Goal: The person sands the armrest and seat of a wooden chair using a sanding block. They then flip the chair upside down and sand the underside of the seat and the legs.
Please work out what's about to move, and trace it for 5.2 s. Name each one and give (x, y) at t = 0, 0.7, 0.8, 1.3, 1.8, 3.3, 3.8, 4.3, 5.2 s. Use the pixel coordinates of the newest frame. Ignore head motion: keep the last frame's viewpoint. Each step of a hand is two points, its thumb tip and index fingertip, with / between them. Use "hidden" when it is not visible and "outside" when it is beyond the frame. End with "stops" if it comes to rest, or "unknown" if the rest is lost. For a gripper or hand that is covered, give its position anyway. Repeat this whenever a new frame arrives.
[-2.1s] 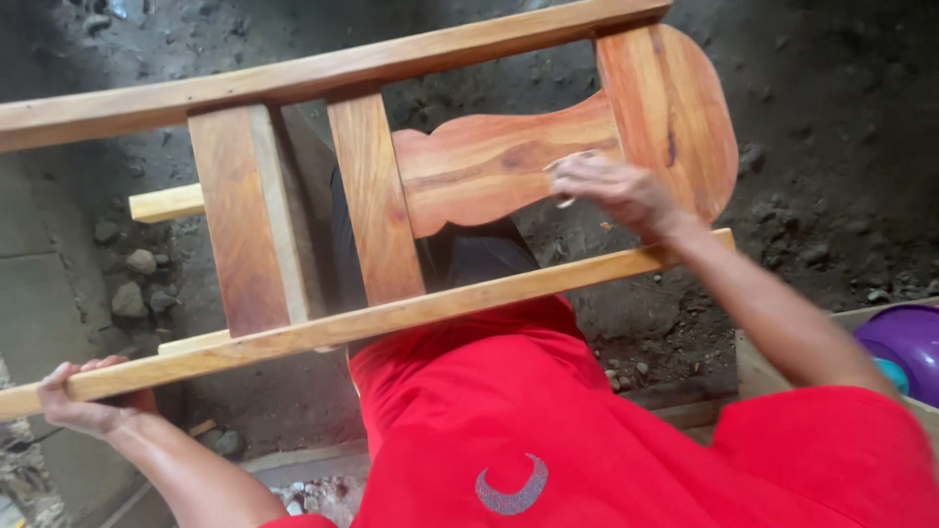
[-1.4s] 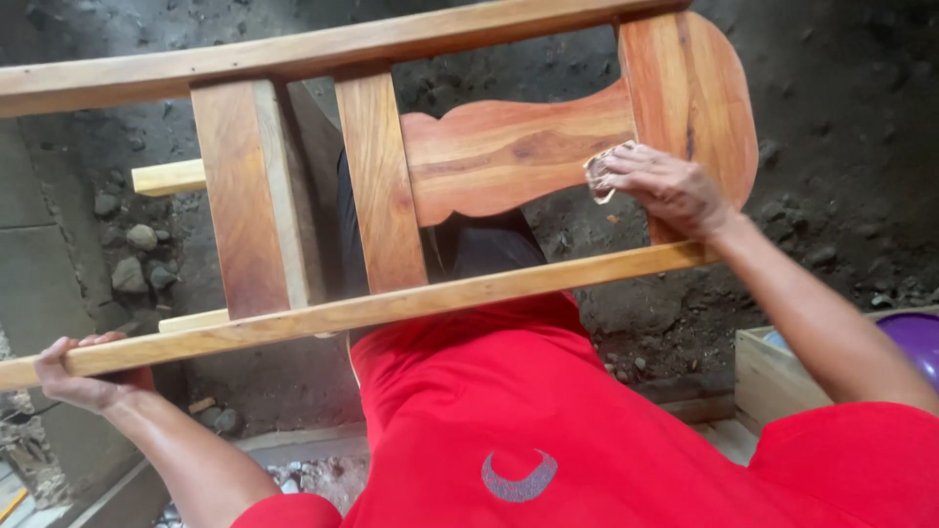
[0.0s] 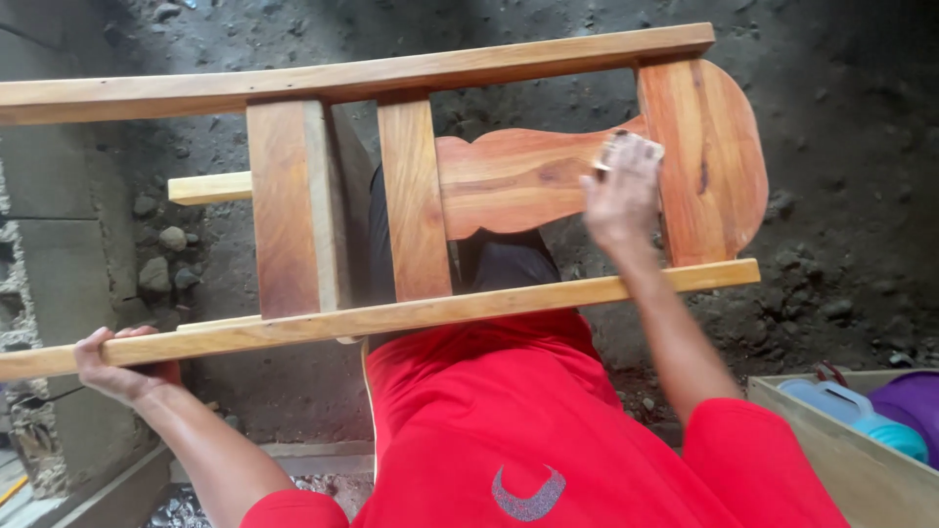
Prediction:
wooden chair: (415, 198) (400, 196) (394, 198) (416, 196) (418, 200) (393, 217) (386, 224) stops
worn sanding pad: (628, 154) (703, 165) (702, 166) (721, 174) (635, 167) (730, 200) (711, 108) (693, 105) (693, 124)
left hand: (101, 333)/(112, 341) (97, 303)/(108, 315) (99, 305)/(110, 314) (317, 86)/(280, 44) (438, 91)/(388, 79) (409, 106)/(361, 97) (397, 115)/(356, 93) stops
right hand: (583, 175)/(602, 145) (705, 184)/(700, 163) (684, 198)/(685, 159) (691, 203)/(705, 163) (623, 182)/(605, 177) (705, 227)/(705, 184) (666, 156)/(676, 112) (660, 146)/(659, 101) (671, 155)/(664, 120)

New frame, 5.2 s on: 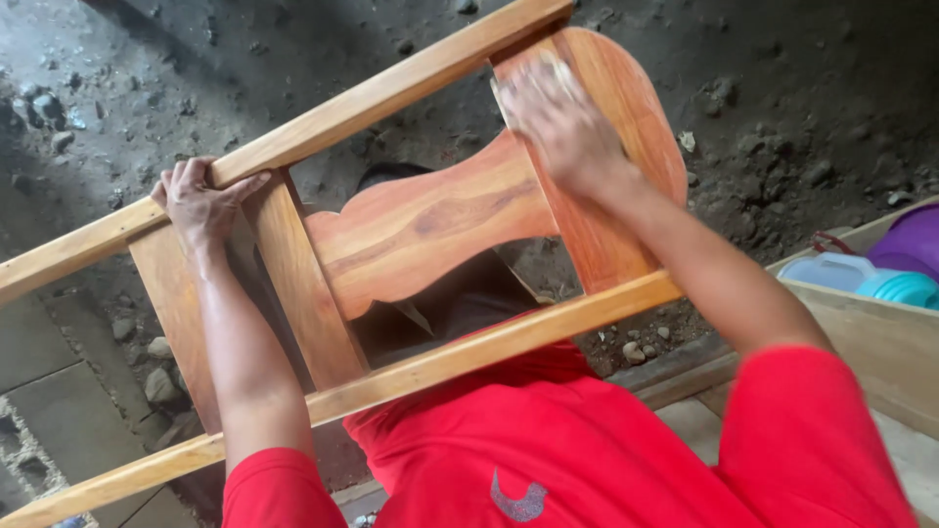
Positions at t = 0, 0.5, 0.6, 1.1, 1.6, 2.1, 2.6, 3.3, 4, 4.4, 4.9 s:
worn sanding pad: (531, 88) (532, 98) (527, 71) (584, 91) (642, 202) (614, 243) (559, 153) (572, 220) (587, 156) (555, 47) (597, 117)
right hand: (523, 127)/(503, 94) (527, 142)/(509, 102) (510, 110)/(494, 71) (571, 126)/(556, 86) (643, 227)/(621, 188) (602, 279)/(582, 241) (562, 189)/(531, 151) (567, 245)/(545, 213) (576, 186)/(568, 139) (572, 55)/(559, 61) (605, 108)/(614, 55)

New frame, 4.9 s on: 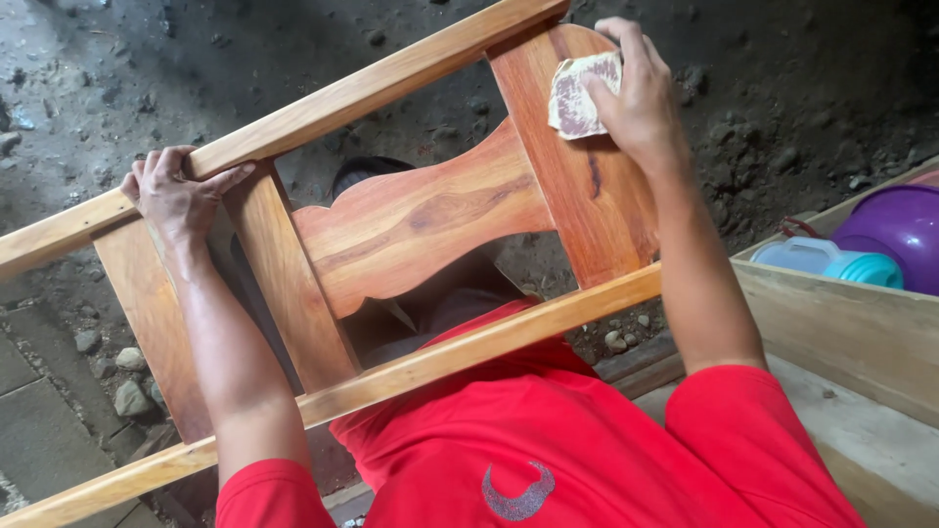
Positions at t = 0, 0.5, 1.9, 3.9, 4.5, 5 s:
wooden chair: (291, 279) (291, 278) (288, 281) (341, 236) (336, 230) (335, 230)
worn sanding pad: (584, 95) (564, 91) (575, 173) (652, 63) outside outside
left hand: (253, 166)/(199, 151) (250, 167)/(196, 154) (248, 170)/(197, 154) outside (5, 449)/(22, 448) (4, 452)/(20, 457)
right hand: (591, 86)/(600, 30) (555, 138)/(548, 106) (574, 200)/(543, 178) (635, 85)/(625, 56) (458, 6)/outside outside

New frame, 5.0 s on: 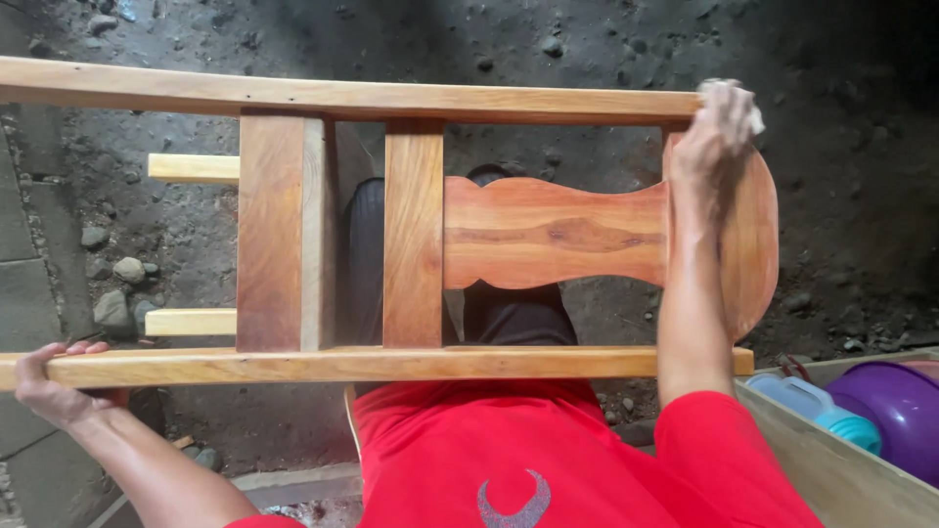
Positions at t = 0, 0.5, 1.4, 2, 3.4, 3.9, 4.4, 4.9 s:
wooden chair: (414, 235) (408, 230) (422, 226) (423, 230) (414, 208) (385, 210) (397, 209) (426, 193)
worn sanding pad: (731, 109) (707, 100) (493, 81) (354, 90) (269, 315) (276, 295) (265, 297) (249, 299)
left hand: (47, 347)/(56, 356) (45, 348)/(53, 357) (56, 370)/(64, 376) (66, 368)/(68, 375) (87, 369)/(45, 394) (67, 387)/(49, 408) (69, 379)/(49, 403) (107, 362)/(85, 380)
right hand: (707, 113)/(712, 84) (687, 107)/(690, 74) (475, 88)/(461, 76) (352, 112)/(321, 97) (279, 335)/(248, 330) (301, 302)/(266, 309) (282, 308)/(256, 319) (269, 317)/(239, 313)

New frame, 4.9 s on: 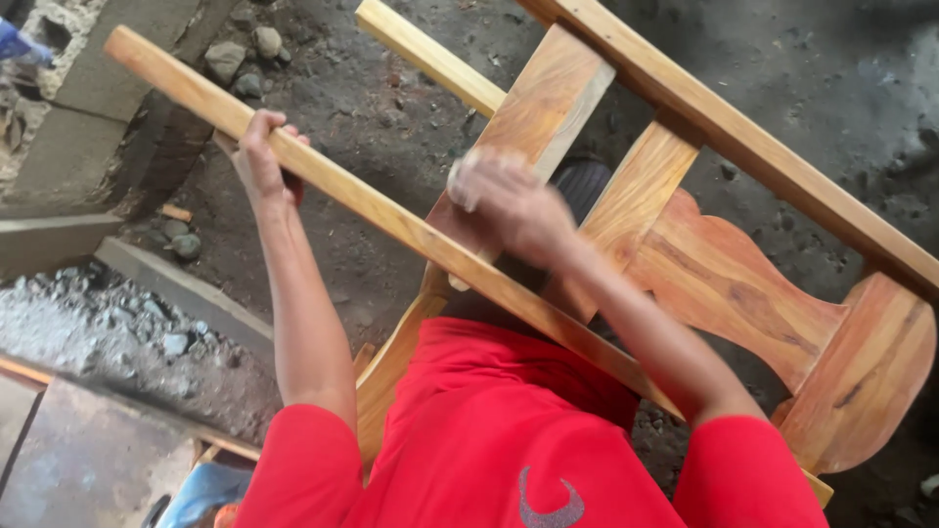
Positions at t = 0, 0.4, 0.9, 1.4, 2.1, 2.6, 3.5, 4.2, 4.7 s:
worn sanding pad: (480, 177) (469, 213) (500, 215) (509, 193) (513, 97) (565, 115) (574, 103) (528, 183) (503, 217)
right hand: (480, 204)/(460, 180) (456, 243)/(433, 216) (488, 245)/(469, 216) (510, 225)/(488, 197) (537, 132)/(495, 96) (559, 134)/(576, 94) (573, 120)/(573, 116) (527, 191)/(521, 190) (518, 234)/(503, 235)

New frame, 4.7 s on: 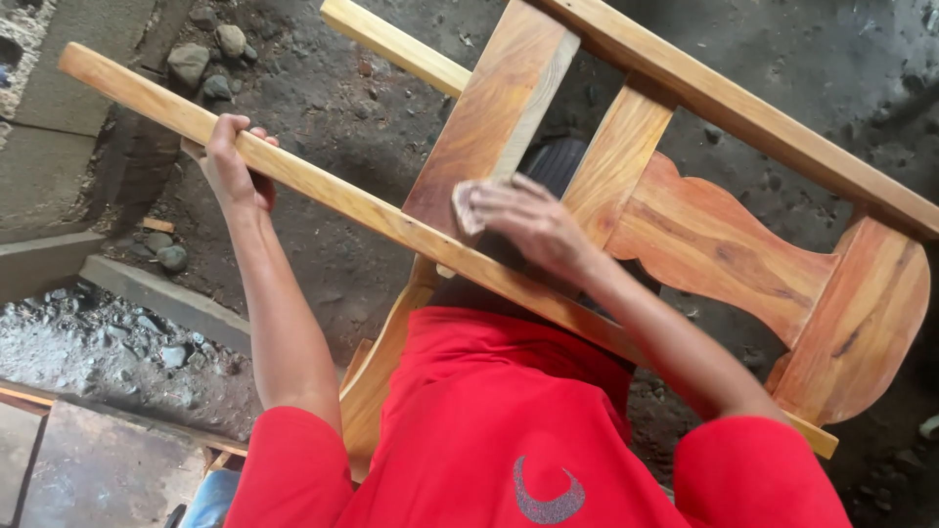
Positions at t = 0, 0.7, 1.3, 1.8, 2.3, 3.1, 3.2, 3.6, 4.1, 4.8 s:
wooden chair: (607, 179) (601, 188) (602, 189) (603, 190) (602, 187) (603, 180) (608, 176) (601, 187) (601, 191) (584, 204)
worn sanding pad: (477, 205) (555, 46) (529, 45) (514, 35) (486, 115) (454, 192) (470, 169) (474, 89) (335, 187) (298, 179)
left hand: (240, 120)/(203, 134) (240, 114)/(206, 127) (242, 121)/(207, 135) (245, 122)/(208, 138) (240, 123)/(205, 139) (240, 124)/(203, 140) (242, 127)/(205, 143) (240, 127)/(203, 138) (239, 127)/(204, 138) (164, 142)/(214, 130)
right hand: (494, 221)/(478, 223) (559, 66)/(550, 61) (508, 85)/(502, 43) (490, 59)/(487, 24) (484, 160)/(465, 128) (448, 249)/(431, 209) (479, 211)/(448, 194) (462, 115)/(448, 91) (359, 220)/(308, 199) (344, 212)/(269, 196)

